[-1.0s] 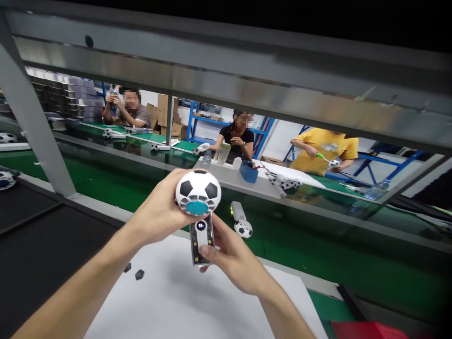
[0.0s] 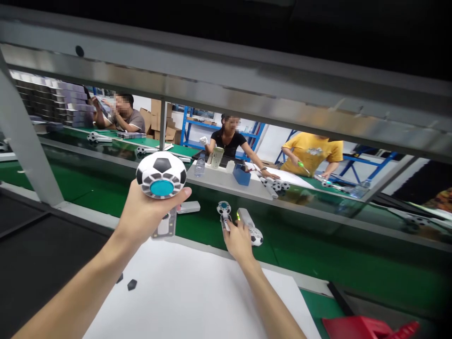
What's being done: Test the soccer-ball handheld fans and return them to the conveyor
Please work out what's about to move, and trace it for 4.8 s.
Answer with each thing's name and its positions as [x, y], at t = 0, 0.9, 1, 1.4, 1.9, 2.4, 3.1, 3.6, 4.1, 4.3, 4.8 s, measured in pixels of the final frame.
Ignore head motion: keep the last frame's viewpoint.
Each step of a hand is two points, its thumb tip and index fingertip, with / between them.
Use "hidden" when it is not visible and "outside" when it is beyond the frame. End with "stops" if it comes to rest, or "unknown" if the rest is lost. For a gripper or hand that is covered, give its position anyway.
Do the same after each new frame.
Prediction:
soccer-ball handheld fan: [162, 188] [180, 205] [179, 202] [189, 210] [185, 210] [212, 211] [267, 226] stops
soccer-ball handheld fan: [225, 216] [375, 260] stops
soccer-ball handheld fan with lit LEDs: [250, 227] [250, 227] [250, 227] [250, 227] [276, 232] [318, 227] [258, 223] [263, 210] [285, 209] [270, 208] [270, 211]
soccer-ball handheld fan: [185, 207] [185, 207] [185, 207] [185, 207] [185, 207] [185, 207] [248, 220] [259, 235] [255, 215] [244, 210] [245, 212]
left hand: [192, 190]/[181, 190] [208, 205]/[198, 208] [207, 203]/[197, 207] [205, 198]/[194, 204] [182, 199]/[179, 199] [197, 203]/[193, 192] [229, 199]/[225, 187] [227, 223]/[226, 217] [230, 220]/[233, 198] [235, 226]/[226, 192] [239, 234]/[232, 203]
right hand: [222, 227]/[223, 219] [188, 246]/[188, 218] [187, 246]/[186, 219] [191, 238]/[190, 215] [282, 238]/[286, 238] [315, 217]/[321, 219] [256, 214]/[258, 217] [261, 208]/[263, 208] [299, 210]/[264, 195] [270, 216]/[268, 187] [271, 227]/[264, 185]

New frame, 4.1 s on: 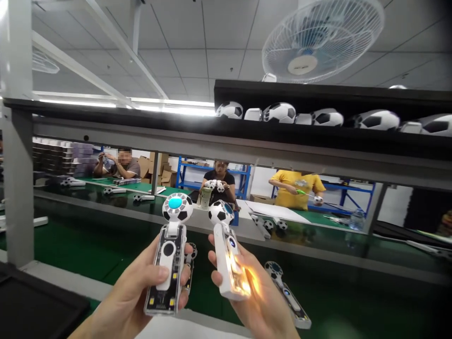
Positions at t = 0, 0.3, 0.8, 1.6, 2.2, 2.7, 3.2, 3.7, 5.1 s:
soccer-ball handheld fan with lit LEDs: [227, 249] [213, 247] [208, 249] [207, 250] [204, 256] [227, 263] [245, 268] [207, 267] [232, 293]
soccer-ball handheld fan: [169, 252] [166, 250] [166, 252] [160, 254] [153, 260] [65, 248] [136, 244] [150, 253] [167, 279]
left hand: [171, 261]/[184, 241] [172, 267]/[178, 235] [174, 274]/[182, 246] [170, 274]/[180, 246] [167, 246]/[179, 258] [120, 236]/[116, 241] [160, 247]/[154, 233] [160, 262]/[154, 245] [157, 261]/[155, 255]
right hand: [234, 248]/[217, 235] [211, 256]/[221, 228] [208, 266]/[216, 226] [207, 265]/[218, 229] [212, 248]/[208, 242] unknown

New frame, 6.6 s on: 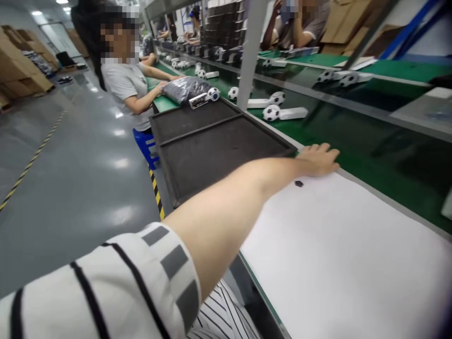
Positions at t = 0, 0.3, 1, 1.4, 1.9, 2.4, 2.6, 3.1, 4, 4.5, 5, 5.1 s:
soccer-ball handheld fan: [284, 113] [284, 113] [284, 113] [284, 113] [284, 113] [320, 129] [369, 148] outside hidden hidden hidden hidden
soccer-ball handheld fan: [267, 101] [267, 101] [267, 101] [267, 101] [267, 101] [267, 101] [267, 101] [287, 123] [412, 123] [392, 147] [421, 155] [427, 158]
left hand: [338, 165]/[335, 157] [338, 167]/[338, 159] [340, 167]/[337, 157] [343, 164]/[340, 155] [340, 160]/[343, 148] [349, 129]/[341, 122] [450, 124]/[425, 121] [356, 112]/[347, 106] unknown

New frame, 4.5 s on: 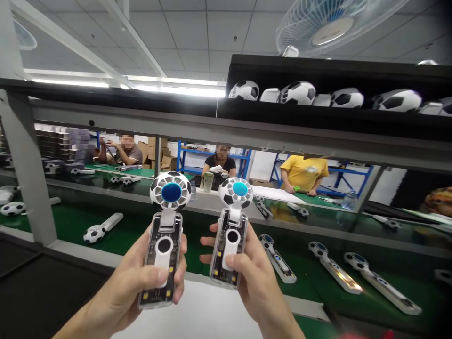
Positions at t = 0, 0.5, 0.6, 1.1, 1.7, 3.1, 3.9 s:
soccer-ball handheld fan: [232, 234] [221, 239] [219, 240] [214, 242] [220, 240] [217, 242] [216, 246]
soccer-ball handheld fan: [165, 241] [173, 243] [175, 244] [174, 242] [172, 241] [168, 253] [172, 254]
left hand: [171, 267]/[179, 247] [175, 273]/[182, 250] [175, 279]/[184, 250] [177, 268]/[184, 247] [177, 269]/[184, 248] [174, 236]/[186, 248] [187, 244]/[184, 238]
right hand: [224, 253]/[225, 217] [213, 263]/[218, 219] [211, 263]/[216, 220] [209, 261]/[212, 222] [214, 258]/[215, 224] [215, 255]/[218, 221] [225, 236]/[221, 235]

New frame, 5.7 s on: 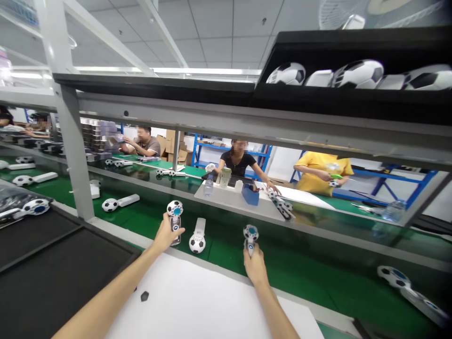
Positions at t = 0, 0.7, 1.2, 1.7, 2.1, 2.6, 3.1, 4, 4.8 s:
soccer-ball handheld fan: [250, 239] [273, 255] stops
soccer-ball handheld fan: [174, 221] [185, 226] [201, 231] stops
soccer-ball handheld fan: [198, 235] [208, 239] [233, 237] [247, 252] [254, 239] [276, 220] [274, 221] [251, 228] [251, 230]
soccer-ball handheld fan: [120, 202] [120, 202] [120, 202] [138, 208] [170, 214] [204, 219] [220, 201] [225, 223] [223, 226]
left hand: [181, 225]/[177, 216] [185, 232]/[183, 224] [182, 212]/[181, 205] [139, 210]/[136, 206] [169, 211]/[166, 201] [194, 224]/[190, 222] [199, 208]/[203, 201] [218, 252]/[218, 224] [220, 247]/[216, 226]
right hand: [246, 244]/[250, 239] [206, 260]/[202, 243] [229, 235]/[233, 225] [243, 247]/[246, 246] [248, 234]/[251, 237] [282, 225]/[275, 212] [279, 232]/[267, 207] [249, 249]/[252, 206] [250, 248]/[249, 207]

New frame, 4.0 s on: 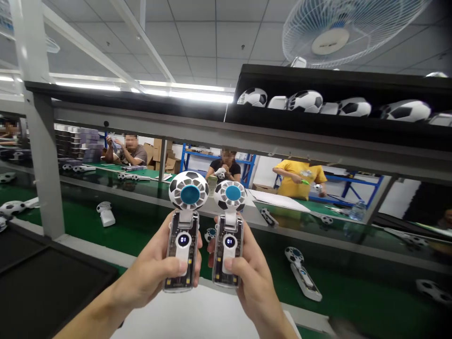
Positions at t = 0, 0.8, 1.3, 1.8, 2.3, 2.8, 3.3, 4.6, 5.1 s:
soccer-ball handheld fan: [230, 235] [229, 238] [231, 238] [234, 240] [235, 240] [239, 243] [240, 242] [243, 239] hidden
soccer-ball handheld fan: [184, 233] [181, 235] [174, 236] [175, 238] [175, 242] [179, 243] [178, 242] [165, 237] [99, 241]
left hand: [192, 262]/[194, 233] [195, 256]/[194, 235] [195, 262]/[194, 236] [192, 261]/[196, 237] [193, 250]/[198, 237] [196, 265]/[198, 239] [194, 268]/[198, 238] [181, 233]/[177, 240] [143, 216]/[140, 224]
right hand: [224, 257]/[230, 214] [224, 255]/[227, 215] [226, 255]/[229, 215] [229, 252]/[226, 218] [236, 233]/[224, 225] [238, 233]/[229, 236] [241, 233]/[232, 235] [236, 236]/[238, 229] unknown

